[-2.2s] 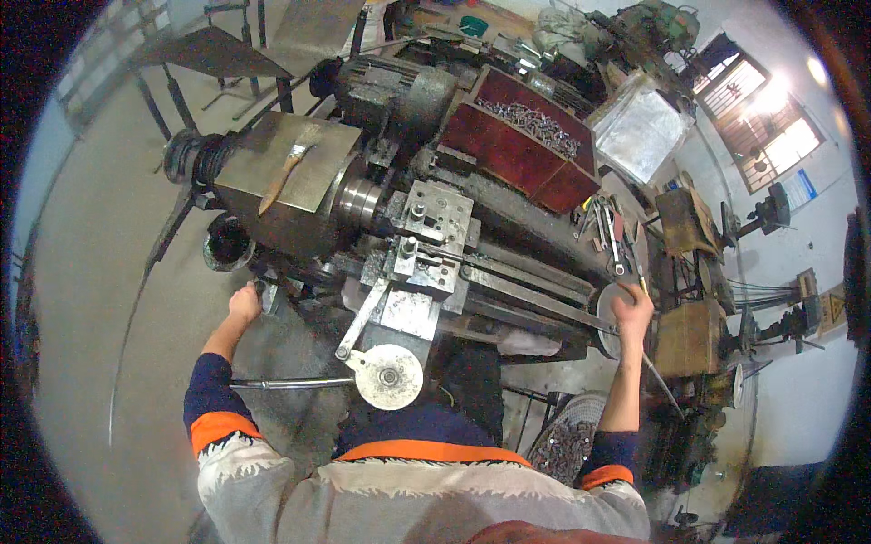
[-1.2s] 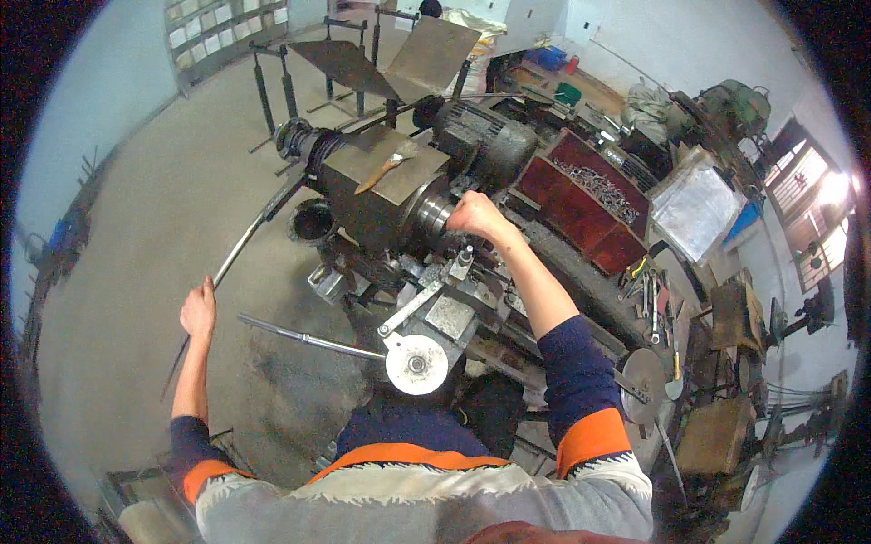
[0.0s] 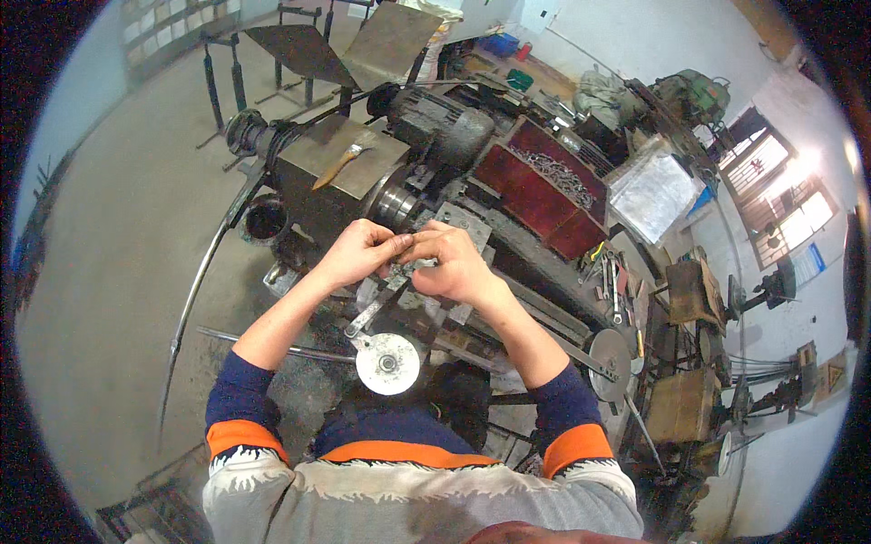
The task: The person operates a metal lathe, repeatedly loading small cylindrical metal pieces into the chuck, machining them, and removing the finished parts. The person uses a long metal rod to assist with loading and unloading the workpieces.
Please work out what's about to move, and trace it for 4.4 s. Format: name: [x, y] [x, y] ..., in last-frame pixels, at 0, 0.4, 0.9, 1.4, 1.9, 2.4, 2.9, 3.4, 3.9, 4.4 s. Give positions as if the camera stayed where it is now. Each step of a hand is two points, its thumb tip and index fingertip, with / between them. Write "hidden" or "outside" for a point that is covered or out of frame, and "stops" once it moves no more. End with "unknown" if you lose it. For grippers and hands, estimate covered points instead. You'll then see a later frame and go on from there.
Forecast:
long metal clamping lever rod: [196, 282] [209, 256] [200, 278] [161, 238] [172, 235] stops
chrome feed lever with white disc: [299, 352] [299, 352] [299, 352] [299, 352] [299, 352] [299, 352] [297, 352] [297, 351] [299, 347] [314, 316]
steel feed lever with gray disc: [630, 404] [630, 404] [630, 404] [630, 404] [630, 404] [630, 404] [630, 406] [610, 420] [609, 417] [623, 415]
small cylindrical metal piece: [406, 245] [418, 218] stops
left hand: [413, 239]/[399, 261] [231, 228]/[224, 237] [198, 310]/[188, 316] [137, 264]/[138, 263] [227, 248]/[224, 239] [260, 277]/[259, 273] [209, 307]/[210, 308] [202, 299]/[203, 295] [200, 296]/[201, 291] [244, 241]/[242, 237]
right hand: [424, 274]/[406, 260] [423, 221]/[426, 216] [417, 223]/[417, 218] [423, 221]/[429, 220] [484, 224]/[473, 208] [612, 353]/[611, 343] [631, 423]/[635, 421] [602, 448]/[608, 447] [599, 445]/[607, 447] [621, 431]/[628, 435]

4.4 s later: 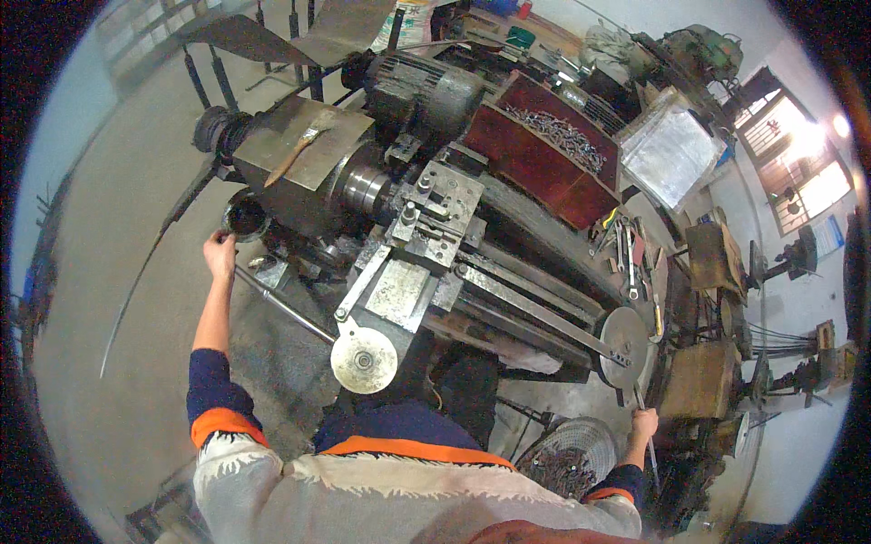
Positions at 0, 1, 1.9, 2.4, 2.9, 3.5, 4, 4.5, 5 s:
long metal clamping lever rod: [151, 253] [151, 253] [151, 253] [151, 253] [188, 258] stops
chrome feed lever with white disc: [293, 313] [295, 306] [292, 293] stops
small cylindrical metal piece: [389, 194] [389, 194] [389, 194] [389, 194] [378, 189] [518, 216] [543, 283] hidden hidden
left hand: [228, 238]/[227, 235] [244, 221]/[243, 220] [267, 274]/[262, 265] [192, 230]/[188, 222] [191, 299]/[174, 303] [279, 267]/[276, 250] [320, 266]/[317, 254] stops
right hand: [637, 410]/[644, 414] [646, 401]/[657, 399] [596, 409]/[605, 399] [432, 225]/[432, 201] [389, 213]/[390, 196] [521, 260]/[516, 222] [526, 309]/[533, 286] [569, 461]/[578, 461] [572, 450]/[580, 449]

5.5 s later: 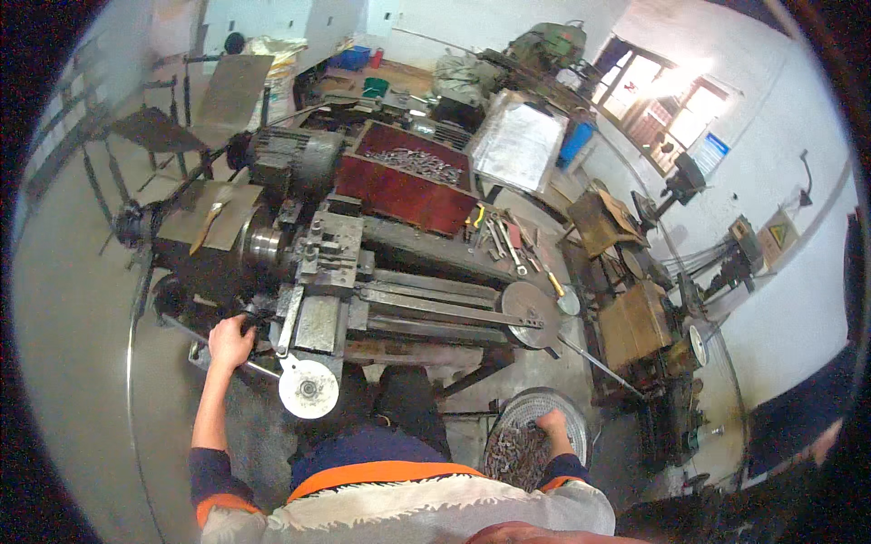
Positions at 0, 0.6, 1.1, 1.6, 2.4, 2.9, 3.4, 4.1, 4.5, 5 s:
long metal clamping lever rod: [131, 354] [131, 354] [131, 354] [131, 354] [135, 360] [115, 349] [104, 337] stops
small cylindrical metal piece: hidden [536, 389] [372, 333] [346, 328] [300, 250] [304, 258] [301, 253] [296, 258] [296, 258] hidden
left hand: [255, 329]/[247, 321] [270, 322]/[267, 315] [367, 338]/[353, 344] [316, 332]/[312, 328] [149, 407]/[136, 401] [104, 395]/[103, 390] [92, 377]/[92, 376] [207, 354]/[199, 349] [187, 352]/[181, 344] [176, 307]/[175, 314]
right hand: [540, 422]/[550, 418] [530, 395]/[530, 383] [380, 371]/[362, 347] [358, 348]/[342, 338] [307, 261]/[305, 255] [310, 267]/[305, 259] [307, 265]/[302, 257] [441, 309]/[435, 288] [560, 347]/[565, 334] [593, 383]/[599, 381]

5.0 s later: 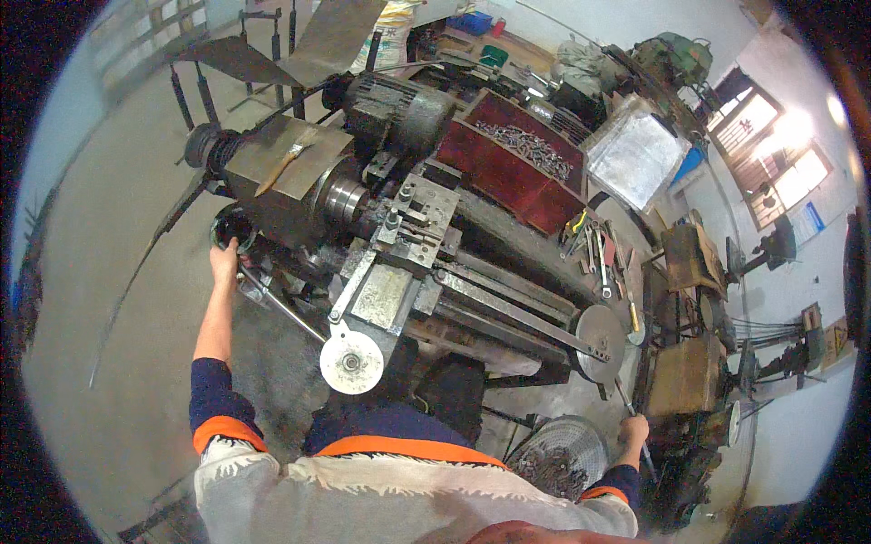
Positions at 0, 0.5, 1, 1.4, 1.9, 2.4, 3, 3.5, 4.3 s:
chrome feed lever with white disc: [288, 311] [296, 308] [295, 308] [291, 310] [270, 355] [269, 343] stops
steel feed lever with gray disc: [622, 393] [609, 408] [609, 405] [628, 400] [615, 405] [609, 407] [630, 387] stops
left hand: [241, 234]/[239, 240] [244, 240]/[237, 236] [244, 240]/[238, 238] [233, 250]/[237, 249] [200, 338]/[194, 337] [199, 319]/[194, 315] [199, 320]/[195, 322] [193, 303]/[191, 298] [267, 275]/[256, 277]
right hand: [631, 427]/[636, 427] [603, 445]/[609, 448] [601, 443]/[608, 448] [635, 417]/[639, 421] [615, 438]/[621, 444] [606, 444]/[611, 452] [632, 403]/[643, 405] [617, 414]/[640, 403] [586, 422]/[593, 418]

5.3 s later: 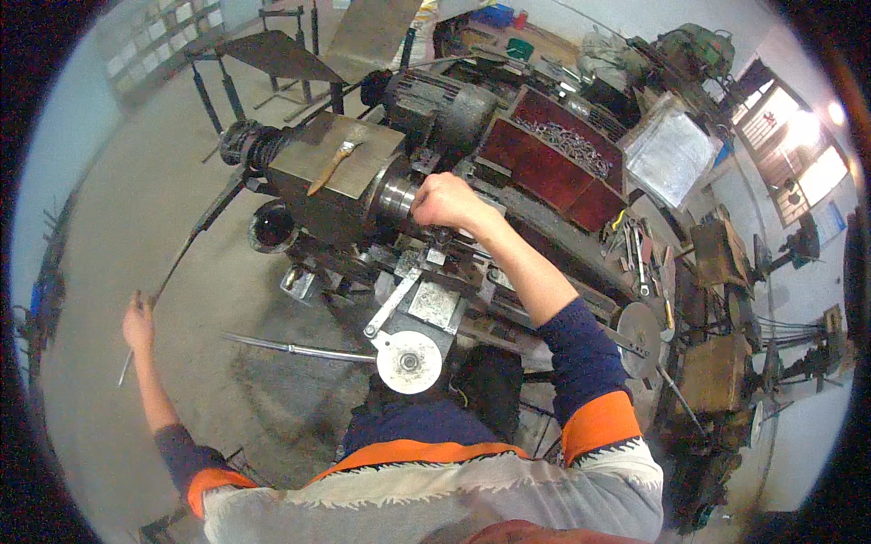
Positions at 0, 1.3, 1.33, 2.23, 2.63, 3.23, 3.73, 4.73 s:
long metal clamping lever rod: [180, 258] [211, 290] [211, 290] [210, 296] [197, 279] [188, 259] [182, 265] [182, 265]
small cylindrical metal piece: [415, 204] [435, 256] [433, 256] [427, 210] [434, 211] [425, 206] stops
left hand: [149, 300]/[141, 297] [431, 257]/[435, 265] [430, 259]/[431, 266] [221, 323]/[206, 325] [179, 317]/[176, 316] [166, 293]/[166, 292] [224, 252]/[221, 246] [235, 314]/[236, 315]
right hand: [424, 216]/[422, 206] [443, 293]/[428, 271] [443, 293]/[427, 273] [427, 218]/[434, 213] [432, 220]/[436, 213] [426, 217]/[428, 210] [488, 227]/[479, 203] [664, 393]/[671, 389]

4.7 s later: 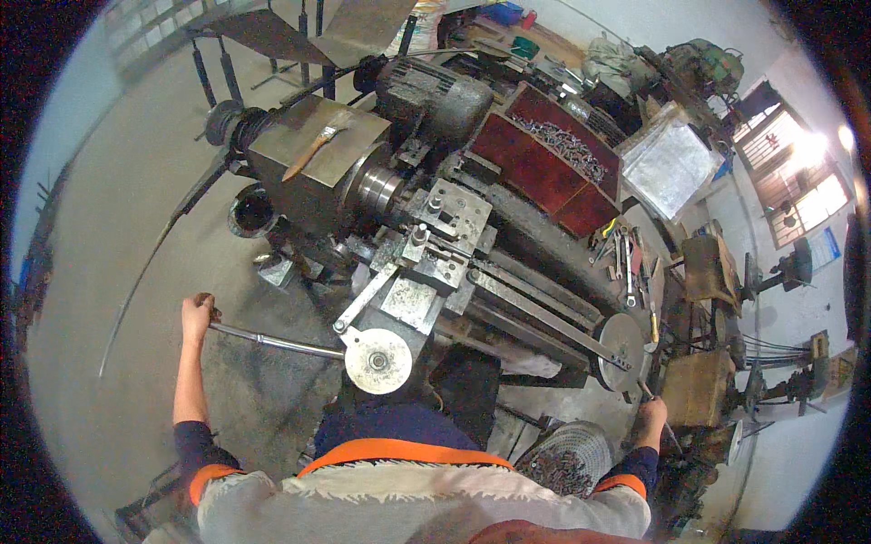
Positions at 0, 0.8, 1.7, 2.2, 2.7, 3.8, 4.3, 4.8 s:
long metal clamping lever rod: [157, 245] [157, 245] [157, 245] [157, 245] [157, 245] [157, 245] [157, 245] [175, 259]
chrome feed lever with white disc: [288, 345] [286, 349] [289, 337] [306, 307] stops
steel feed lever with gray disc: [645, 390] [624, 407] [637, 406] [626, 409] [634, 398] [647, 393] stops
steel lathe slide with tool posts: [440, 249] [439, 247] [440, 242] [446, 230] [445, 231] stops
left hand: [209, 298]/[211, 299] [199, 313]/[200, 308] [206, 285]/[200, 279] [247, 224]/[246, 220] [243, 226]/[242, 223] [280, 264]/[270, 268] [247, 266]/[244, 260] [161, 276]/[154, 288]
right hand: [644, 406]/[651, 402] [619, 435]/[622, 437] [634, 418]/[639, 423] [619, 431]/[624, 437] [633, 416]/[642, 419] [597, 409]/[606, 400] [549, 275]/[553, 247] [399, 217]/[405, 204]

